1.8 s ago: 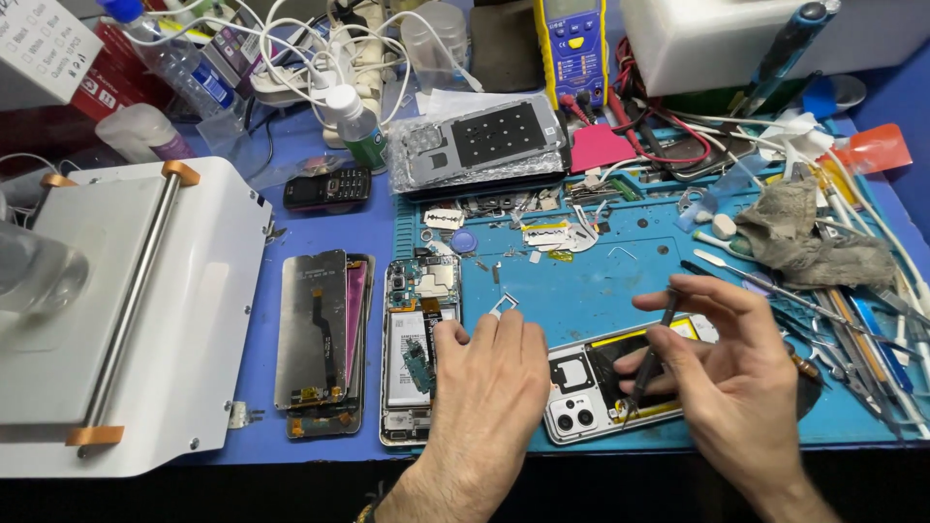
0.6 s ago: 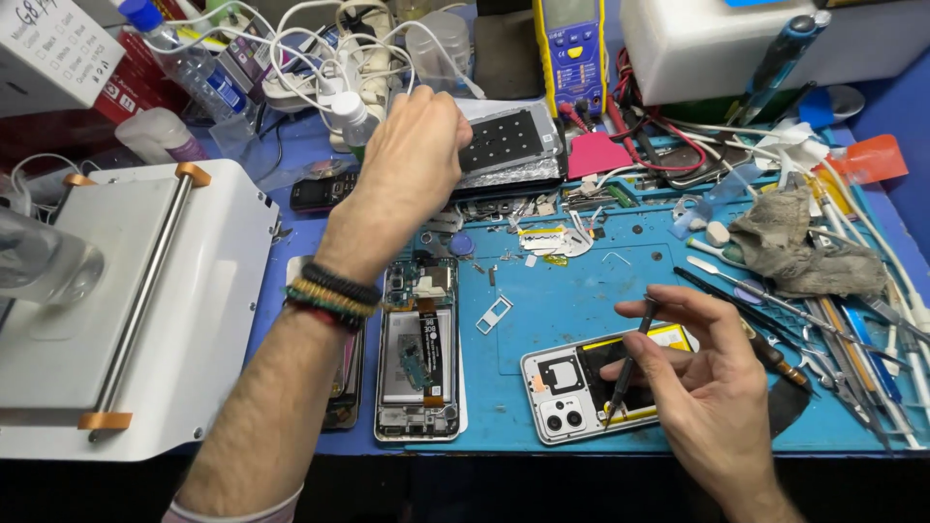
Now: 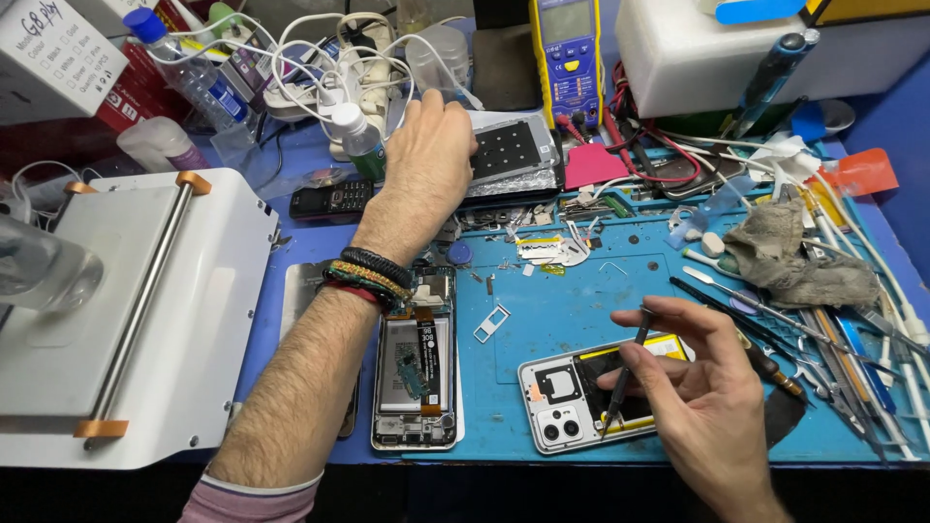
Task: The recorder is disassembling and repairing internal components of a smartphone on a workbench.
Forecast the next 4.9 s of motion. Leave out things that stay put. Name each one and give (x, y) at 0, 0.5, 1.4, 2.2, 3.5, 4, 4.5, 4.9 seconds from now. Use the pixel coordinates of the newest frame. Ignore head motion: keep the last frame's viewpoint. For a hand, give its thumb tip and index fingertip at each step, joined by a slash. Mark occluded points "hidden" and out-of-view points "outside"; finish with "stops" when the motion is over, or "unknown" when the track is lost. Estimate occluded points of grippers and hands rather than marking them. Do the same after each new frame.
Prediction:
black precision screwdriver: (626, 369) (630, 367) (605, 387) (531, 375) hidden hidden hidden hidden
opened white smartphone with yellow-edged battery: (609, 392) (609, 392) (568, 387) (568, 383) (613, 379) stops
left hand: (465, 150)/(456, 141) (464, 165)/(460, 145) (523, 444)/(474, 356) (514, 436)/(478, 381) (510, 409)/(513, 383) (498, 407)/(526, 383) (507, 404)/(513, 386) (504, 404)/(515, 384)
right hand: (627, 360)/(655, 304) (633, 358)/(661, 299) (606, 365)/(624, 355) (546, 364)/(550, 349) (511, 397)/(498, 363) (518, 396)/(492, 364) (516, 401)/(505, 377) (523, 392)/(499, 356)

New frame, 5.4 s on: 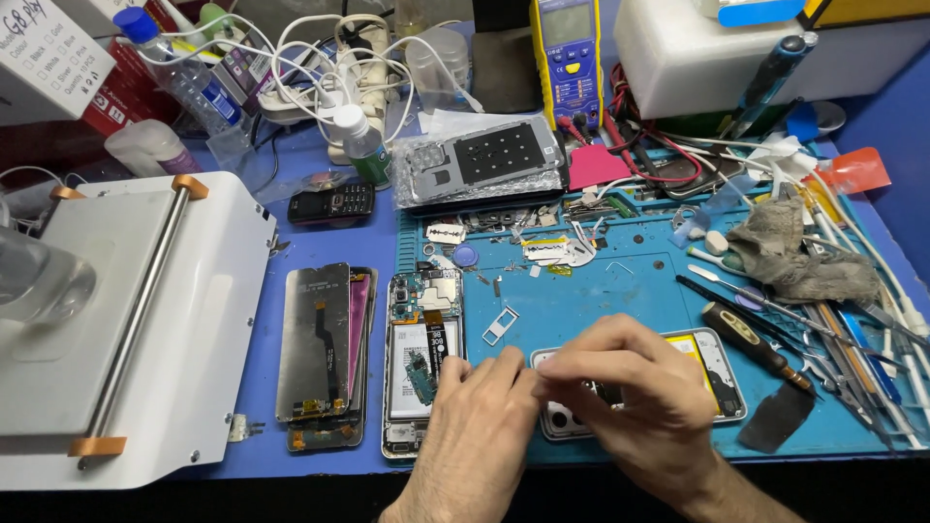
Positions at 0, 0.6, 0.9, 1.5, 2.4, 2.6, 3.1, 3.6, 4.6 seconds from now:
black precision screwdriver: hidden (545, 383) (550, 381) (560, 377) (658, 382) (660, 379) (658, 382) (665, 391) (652, 404)
left hand: (523, 409)/(537, 398) (526, 406)/(532, 395) (523, 406)/(532, 385) (514, 410)/(533, 383) (476, 228)/(485, 221) (462, 161)/(467, 133) (461, 161)/(466, 125) (460, 159)/(467, 133) (503, 438)/(494, 432)
right hand: (548, 400)/(545, 366) (554, 395)/(539, 354) (552, 391)/(545, 355) (581, 367)/(593, 337) (660, 356)/(673, 305) (661, 355)/(675, 305) (661, 358)/(674, 308) (663, 361)/(678, 313) (675, 374)/(672, 385)

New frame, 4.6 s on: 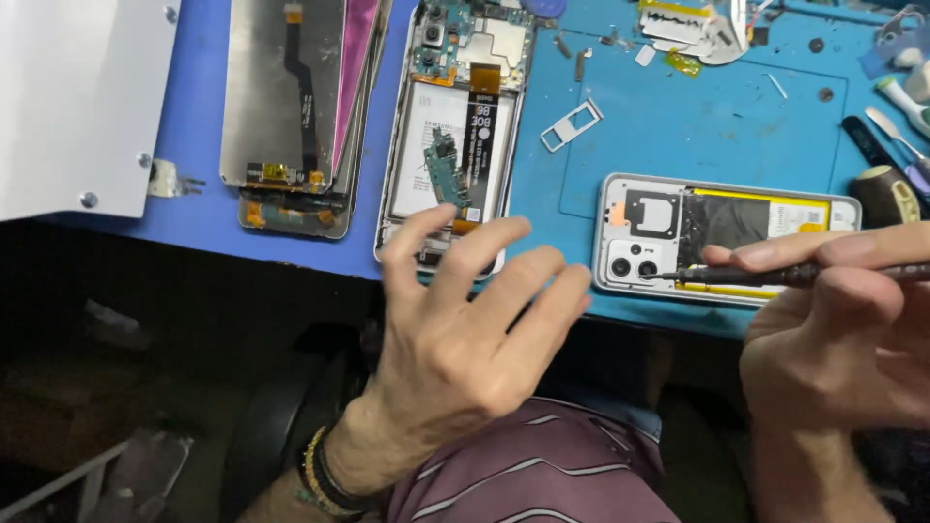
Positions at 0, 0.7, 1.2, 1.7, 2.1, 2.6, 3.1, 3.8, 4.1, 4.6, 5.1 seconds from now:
black precision screwdriver: (799, 275) (736, 286) hidden hidden hidden hidden hidden (742, 282) (792, 280) (784, 285) (791, 289)
opened white smartphone with yellow-edged battery: (727, 244) (746, 222) (731, 245) (717, 244) (712, 236) (706, 235) (705, 232) (702, 235) (701, 239) (698, 238) (693, 236)
left hand: (577, 277)/(575, 268) (600, 289)/(608, 254) (688, 329)/(639, 304) (619, 297)/(632, 279) (605, 273)/(599, 282) (599, 280)/(602, 282) (600, 279)/(601, 281) (607, 282)/(602, 294) (610, 284)/(611, 288) (604, 278)/(604, 285) (580, 269)/(590, 274)
right hand: (876, 243)/(850, 256) (694, 334)/(732, 280) (715, 396)/(720, 376) (683, 354)/(757, 334) (720, 361)/(710, 312) (697, 343)/(731, 318) (714, 341)/(711, 290) (787, 277)/(878, 233) (848, 257)/outside (834, 264)/(913, 205) (844, 265)/(921, 207)

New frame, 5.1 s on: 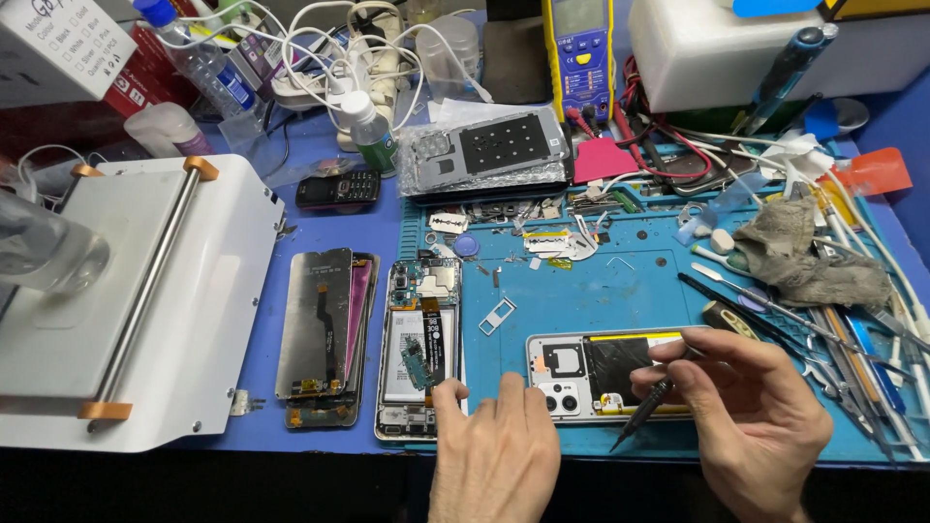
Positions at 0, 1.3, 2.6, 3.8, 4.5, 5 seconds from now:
black precision screwdriver: (652, 400) (633, 397) (634, 396) (652, 376) (613, 372) (600, 405)
opened white smartphone with yellow-edged battery: (629, 376) (633, 378) (630, 378) (630, 378) (644, 363) (632, 380)
left hand: (520, 413)/(529, 416) (528, 403)/(527, 403) (460, 145)/(456, 136) (446, 345)/(466, 308) (504, 421)/(510, 398) (538, 437)/(548, 397)
right hand: (677, 377)/(695, 332) (632, 370)/(643, 328) (633, 371)/(646, 327) (672, 351)/(710, 315) (631, 352)/(652, 334) (599, 418)/(645, 404)

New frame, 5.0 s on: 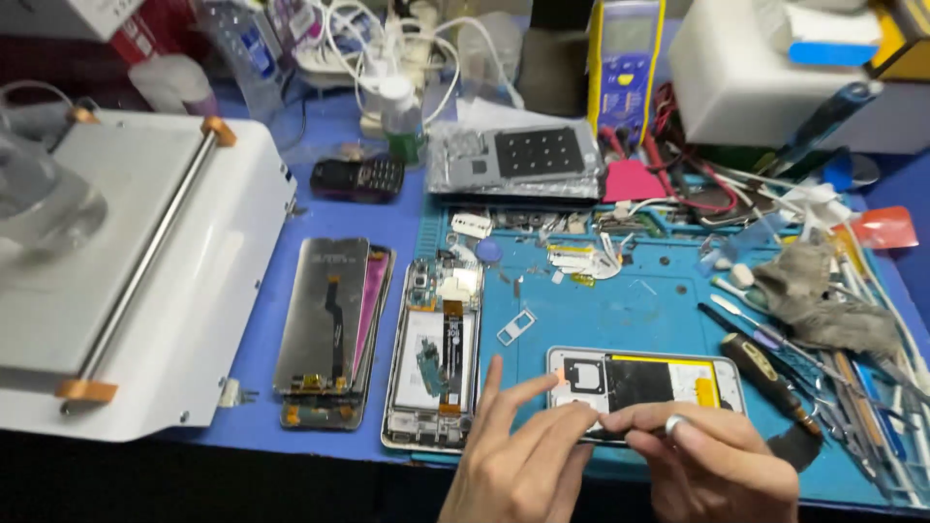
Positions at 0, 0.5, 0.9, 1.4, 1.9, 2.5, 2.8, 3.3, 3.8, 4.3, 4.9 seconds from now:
black precision screwdriver: (647, 427) (631, 432) (619, 436) (684, 416) (675, 415) hidden hidden hidden hidden hidden hidden
opened white smartphone with yellow-edged battery: (645, 400) (652, 395) (655, 399) (660, 388) (655, 378) (658, 389) (655, 393) stops
left hand: (577, 454)/(593, 415) (582, 444)/(590, 424) (588, 444)/(587, 407) (564, 420)/(547, 406) (554, 411)/(537, 407) (603, 447)/(599, 435) (626, 445)/(611, 386) (611, 443)/(613, 409) (584, 428)/(592, 419) stops
right hand: (641, 440)/(699, 432) (619, 464)/(656, 441) (619, 453)/(631, 421) (673, 397)/(689, 393) (667, 418)/(670, 394) (597, 450)/(621, 451) (619, 440)/(641, 439) (638, 434)/(659, 416) (629, 478)/(657, 449) (638, 477)/(626, 441) (632, 480)/(621, 453)

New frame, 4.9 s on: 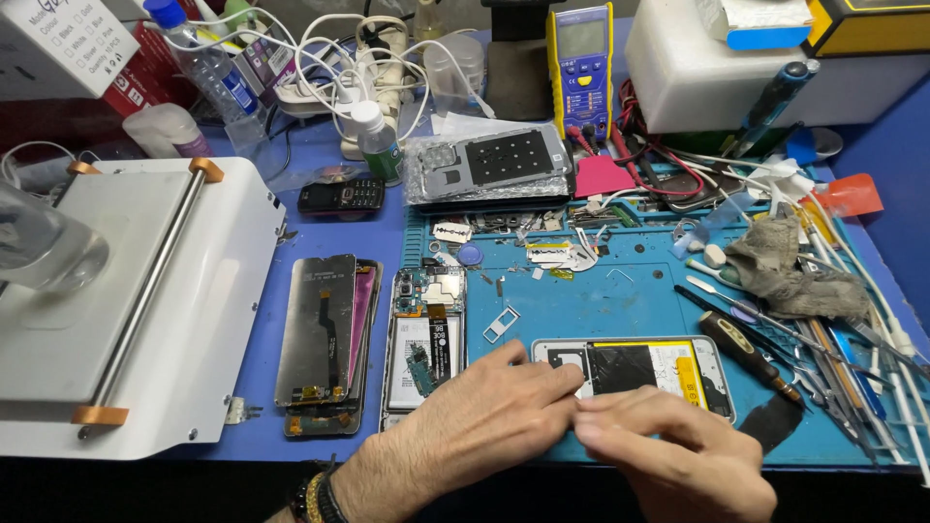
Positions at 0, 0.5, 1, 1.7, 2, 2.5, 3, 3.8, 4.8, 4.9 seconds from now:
black precision screwdriver: hidden hidden (648, 397) (643, 400) (646, 392) (649, 393) (657, 392) (705, 391) (775, 319) (773, 294)
left hand: (557, 413)/(557, 409) (557, 411)/(554, 408) (568, 411)/(564, 406) (511, 175)/(508, 178) (509, 133)/(498, 133) (512, 137)/(497, 137) (523, 185)/(515, 154) (573, 423)/(543, 338) (592, 432)/(548, 333) (605, 435)/(566, 334)
right hand: (595, 458)/(582, 433) (592, 450)/(593, 427) (676, 360)/(688, 315) (652, 359)/(647, 320) (652, 358)/(650, 321) (651, 363)/(652, 322) (665, 363)/(681, 318) (731, 379)/(739, 376) (780, 332)/(819, 298) (775, 311)/(815, 281)

